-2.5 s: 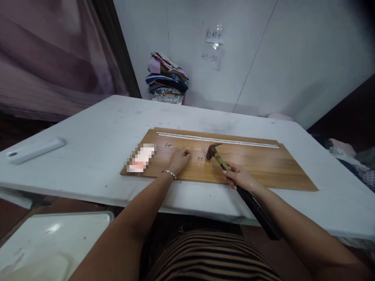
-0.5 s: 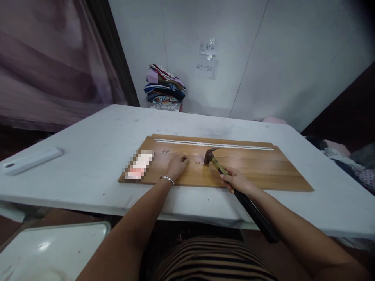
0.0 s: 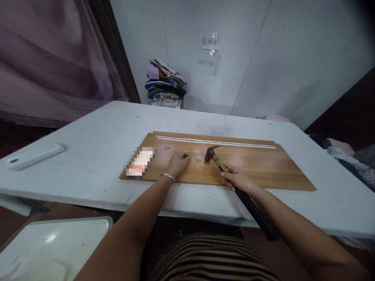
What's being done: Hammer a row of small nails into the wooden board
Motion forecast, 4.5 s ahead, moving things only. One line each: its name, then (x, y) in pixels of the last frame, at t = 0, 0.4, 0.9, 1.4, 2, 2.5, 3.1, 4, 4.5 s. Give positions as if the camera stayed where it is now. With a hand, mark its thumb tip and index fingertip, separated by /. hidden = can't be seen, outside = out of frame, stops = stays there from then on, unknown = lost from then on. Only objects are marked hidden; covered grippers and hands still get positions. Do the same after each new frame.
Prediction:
left hand: (187, 158)/(190, 158) (188, 157)/(190, 159) (187, 157)/(190, 156) (186, 155)/(189, 154) (181, 154)/(184, 151) (182, 155)/(184, 156) stops

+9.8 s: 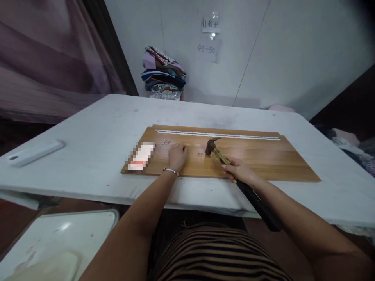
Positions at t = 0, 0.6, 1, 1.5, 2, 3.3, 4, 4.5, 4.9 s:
claw hammer with black and yellow handle: (243, 186) (244, 188) (243, 187) (242, 187) (242, 187) (236, 184) (172, 182) (176, 183) (177, 182)
left hand: (183, 149)/(185, 151) (185, 149)/(187, 151) (188, 151)/(190, 154) (187, 151)/(190, 153) (188, 151)/(190, 153) (216, 150)/(215, 156) (204, 152)/(197, 153) (208, 156)/(200, 160) (208, 156)/(200, 159)
right hand: (220, 167)/(215, 160) (221, 168)/(217, 160) (221, 168)/(218, 161) (220, 169)/(216, 161) (220, 168)/(216, 162) (218, 165)/(212, 154) (251, 151)/(250, 150) stops

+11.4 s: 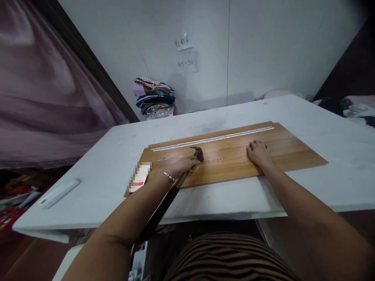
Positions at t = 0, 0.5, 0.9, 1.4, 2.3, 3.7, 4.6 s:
right hand: (248, 147)/(248, 149) (237, 148)/(236, 147) stops

